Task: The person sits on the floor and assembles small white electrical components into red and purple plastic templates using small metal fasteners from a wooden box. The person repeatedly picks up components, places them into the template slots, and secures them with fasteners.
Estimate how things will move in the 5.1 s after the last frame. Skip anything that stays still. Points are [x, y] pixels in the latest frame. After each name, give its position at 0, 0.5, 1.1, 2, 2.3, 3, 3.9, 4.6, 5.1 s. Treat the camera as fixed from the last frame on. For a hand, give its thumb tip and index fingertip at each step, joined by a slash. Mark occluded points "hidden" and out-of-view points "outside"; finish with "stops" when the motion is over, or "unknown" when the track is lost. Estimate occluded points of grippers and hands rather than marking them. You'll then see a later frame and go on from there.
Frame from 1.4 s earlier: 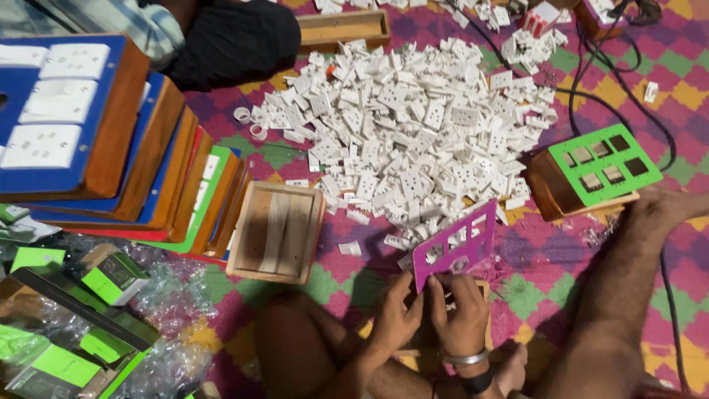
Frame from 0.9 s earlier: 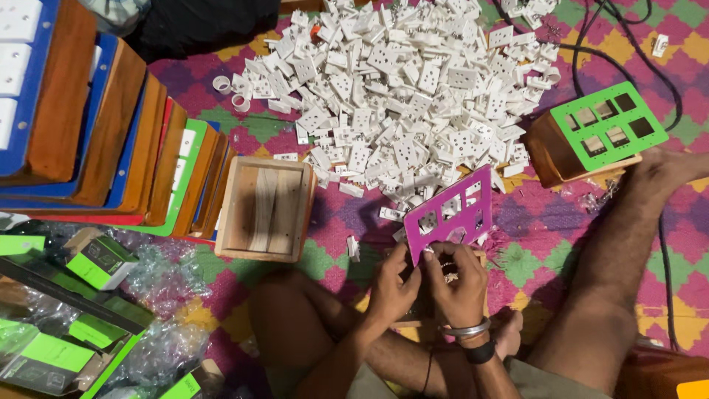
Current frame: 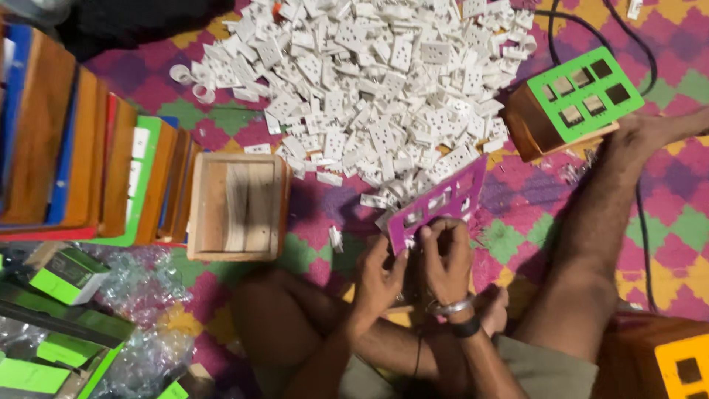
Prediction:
purple plastic template plate: [439, 205] [429, 223] [329, 201] [401, 229] [408, 232] [392, 216] [398, 226] [404, 229] [411, 236]
small white rectangular switch: hidden hidden [468, 210] [439, 227] [444, 210] [416, 189] [432, 203] [435, 205] [446, 212]
left hand: [402, 252]/[400, 234] [365, 234]/[369, 217] [270, 212]/[287, 190] [354, 216]/[372, 196] [359, 220]/[379, 199] [343, 212]/[366, 202] [351, 214]/[367, 192] [352, 218]/[370, 197] [376, 226]/[355, 195]
right hand: [426, 233]/[437, 231] [453, 242]/[448, 238] [465, 195]/[470, 198] [452, 235]/[452, 238] [454, 216]/[454, 223] [463, 232]/[466, 232] [457, 243]/[454, 233] [446, 221]/[456, 216] [451, 231]/[451, 230]

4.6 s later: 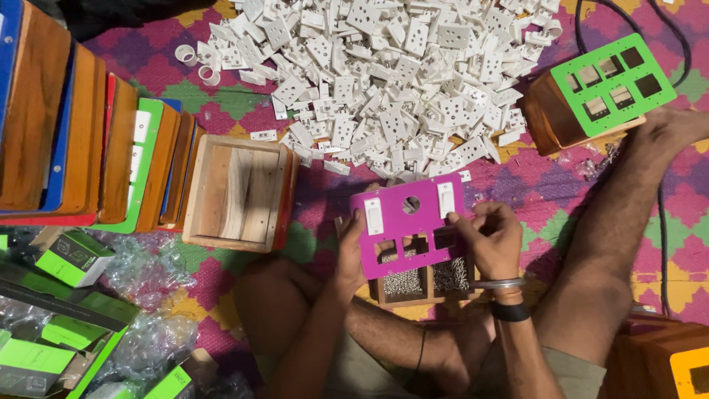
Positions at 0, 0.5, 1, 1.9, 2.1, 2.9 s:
purple plastic template plate: [412, 224] [420, 232] [427, 281] [404, 269] [413, 269] [412, 270]
small white rectangular switch: [446, 199] [457, 208] [445, 248] [424, 238] [436, 244] [441, 251]
left hand: [358, 211]/[378, 190] [384, 222]/[363, 187] [425, 286]/[420, 216] [408, 274]/[399, 212] [409, 279]/[413, 219] [411, 280]/[421, 221]
right hand: [457, 217]/[468, 213] [462, 228]/[462, 227] outside [482, 259]/[495, 249] [472, 264]/[469, 259] [447, 242]/[449, 237]

